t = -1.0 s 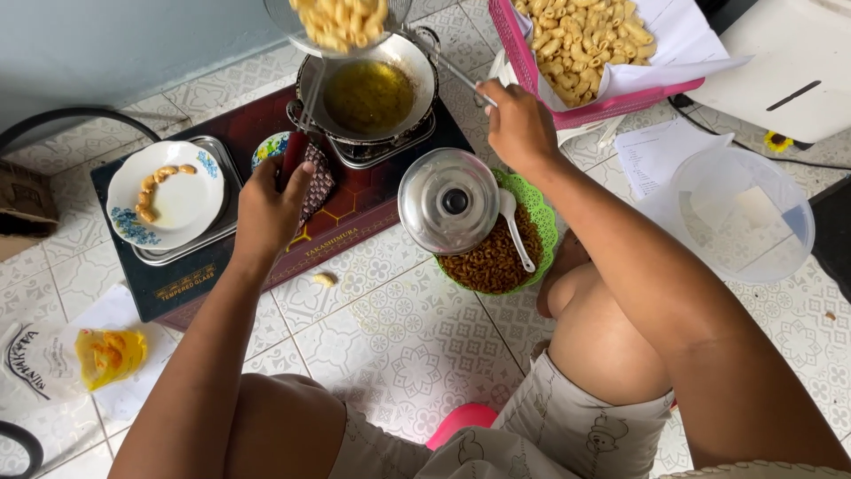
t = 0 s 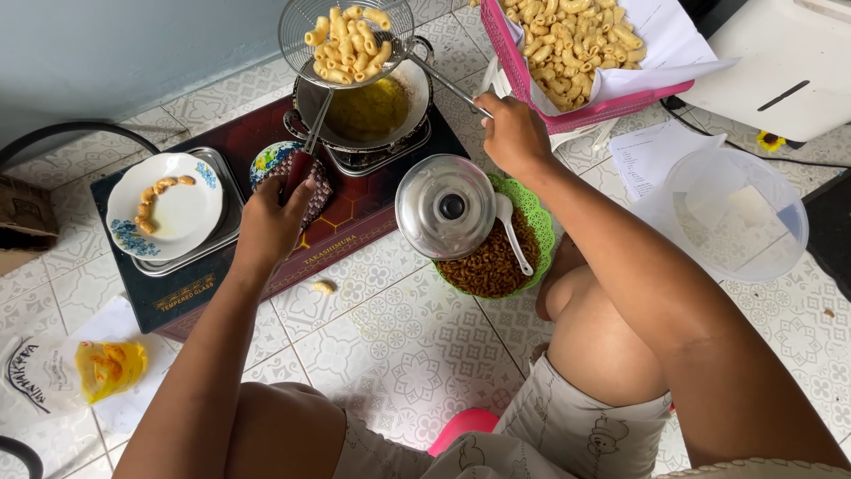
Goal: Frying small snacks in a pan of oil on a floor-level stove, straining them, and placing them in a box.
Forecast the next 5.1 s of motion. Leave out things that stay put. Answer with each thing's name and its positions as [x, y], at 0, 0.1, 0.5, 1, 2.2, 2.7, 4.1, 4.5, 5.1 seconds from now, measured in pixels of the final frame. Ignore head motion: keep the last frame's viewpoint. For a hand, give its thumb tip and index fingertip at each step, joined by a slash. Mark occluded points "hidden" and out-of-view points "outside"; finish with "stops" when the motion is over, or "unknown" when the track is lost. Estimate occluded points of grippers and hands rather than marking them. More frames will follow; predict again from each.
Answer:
wire mesh strainer with red handle: [343, 43] [342, 43] [340, 46] [336, 50] [333, 45] [334, 48] [327, 53] [341, 61] [348, 60]
metal slotted spatula: [436, 75] [437, 82] [434, 76] [436, 86] [432, 80] [440, 74] [428, 95] [437, 86] [436, 83]
batch of fried macaroni: [348, 45] [348, 46] [346, 48] [339, 54] [341, 45] [341, 48] [333, 56] [346, 62] [354, 57]
left hand: [311, 183]/[299, 187] [312, 182]/[299, 184] [310, 181]/[301, 186] [307, 180]/[295, 186] [296, 183]/[285, 186] [300, 177]/[293, 192] [294, 188]/[281, 192] [300, 188]/[293, 202] [312, 193]/[304, 202]
right hand: [488, 121]/[476, 108] [489, 123]/[478, 112] [489, 121]/[476, 109] [489, 125]/[477, 116] [487, 122]/[476, 112] [495, 120]/[482, 100] [485, 135]/[472, 125] [490, 128]/[478, 108] [484, 121]/[472, 103]

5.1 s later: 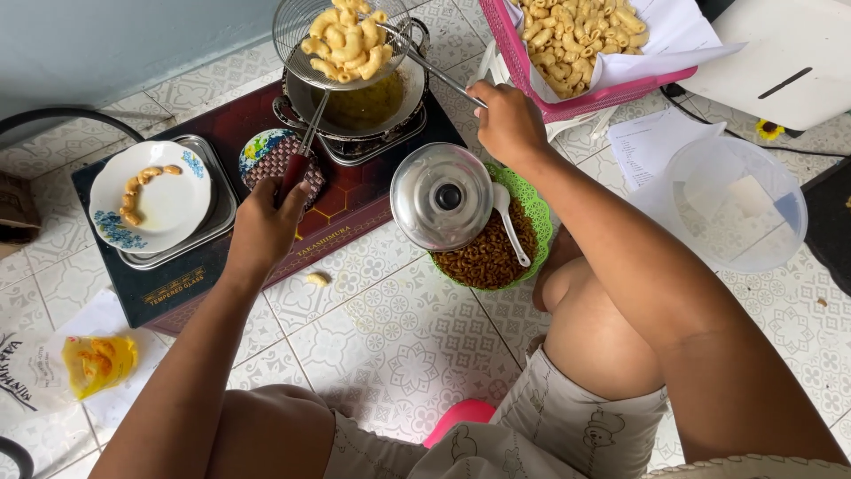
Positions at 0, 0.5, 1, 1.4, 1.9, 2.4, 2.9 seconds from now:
wire mesh strainer with red handle: [340, 45] [334, 34] [363, 16] outside outside outside [307, 12]
metal slotted spatula: [433, 71] [429, 72] [467, 67] [662, 13] [675, 7] [500, 12] [400, 64]
batch of fried macaroni: [347, 43] [339, 32] [369, 23] outside outside hidden hidden
left hand: [305, 186]/[296, 195] [299, 182]/[289, 186] [316, 169]/[302, 175] [457, 95]/[450, 101] [528, 79]/[514, 62] [378, 114]/[375, 129] [310, 183]/[299, 186]
right hand: [483, 111]/[470, 92] [486, 114]/[472, 95] [500, 105]/[495, 93] [656, 69]/[659, 54] [664, 81]/[667, 66] [528, 82]/[528, 71] [459, 110]/[445, 94]

